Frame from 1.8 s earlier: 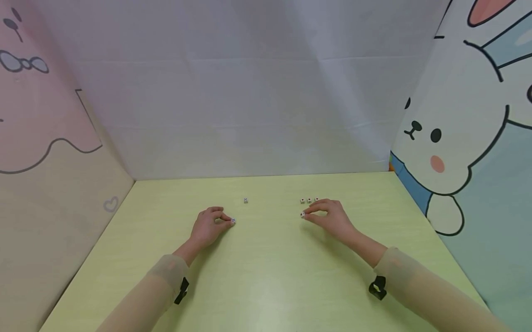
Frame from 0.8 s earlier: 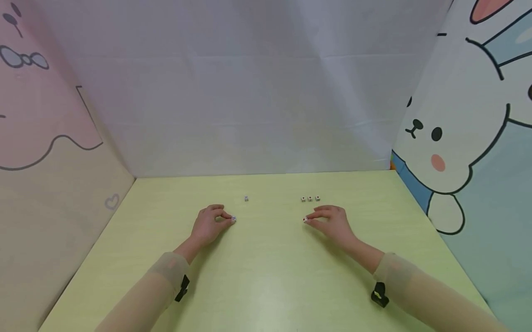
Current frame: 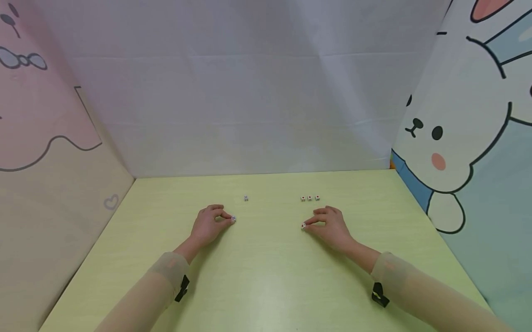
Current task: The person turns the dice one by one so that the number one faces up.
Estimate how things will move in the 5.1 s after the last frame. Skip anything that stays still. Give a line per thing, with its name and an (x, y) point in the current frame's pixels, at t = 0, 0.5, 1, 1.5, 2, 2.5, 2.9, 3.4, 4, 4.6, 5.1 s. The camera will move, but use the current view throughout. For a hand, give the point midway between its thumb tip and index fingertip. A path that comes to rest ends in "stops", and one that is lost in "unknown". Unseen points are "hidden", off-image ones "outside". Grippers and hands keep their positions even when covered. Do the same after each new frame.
small white die: (303, 225) (305, 226) (306, 225) (307, 226) (307, 227) (307, 227) (307, 227) (307, 227) (313, 219) (327, 203) (331, 196)
right hand: (305, 226) (306, 227) (307, 227) (309, 228) (310, 224) (310, 227) (308, 228) (307, 229) (313, 222) (328, 205) (333, 198)

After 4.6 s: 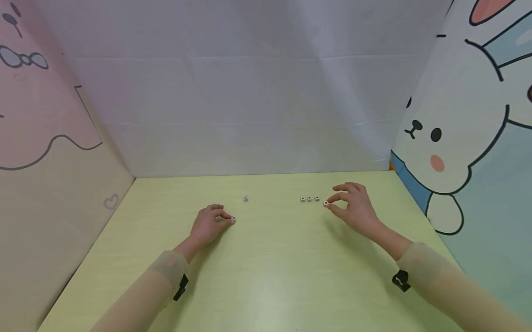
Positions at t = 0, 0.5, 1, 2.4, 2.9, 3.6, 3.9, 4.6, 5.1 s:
small white die: (326, 204) (330, 197) (331, 187) (324, 197) stops
right hand: (327, 206) (333, 199) (333, 189) (325, 197) (326, 195) (325, 206) (313, 212) (263, 205) (248, 195)

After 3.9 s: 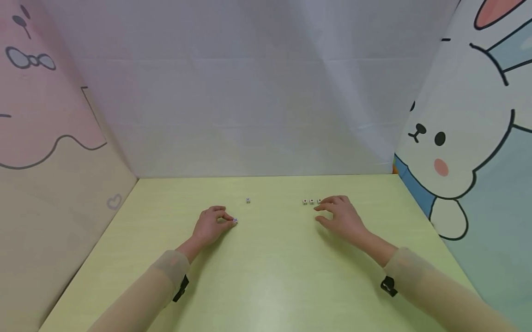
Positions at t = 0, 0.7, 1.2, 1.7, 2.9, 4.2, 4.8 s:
small white die: (248, 200) (248, 200) (248, 200) (248, 200) (249, 200) (294, 208) (303, 230)
right hand: (315, 214) (264, 207) (250, 197) (249, 196) (246, 200) (294, 209) (303, 231)

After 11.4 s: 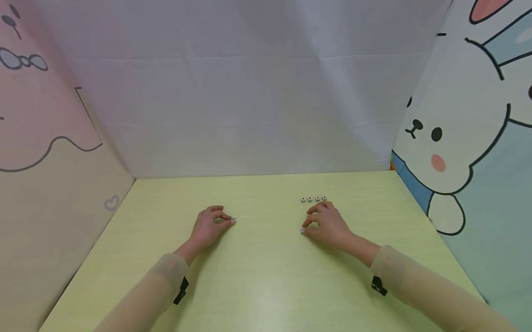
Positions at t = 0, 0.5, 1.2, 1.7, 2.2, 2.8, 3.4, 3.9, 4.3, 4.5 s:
small white die: (303, 231) (303, 231) (302, 224) (301, 215) (301, 213) (299, 228) (301, 231) stops
right hand: (303, 231) (303, 232) (302, 225) (301, 216) (301, 214) (300, 229) (303, 232) (303, 233) (306, 229) (306, 227)

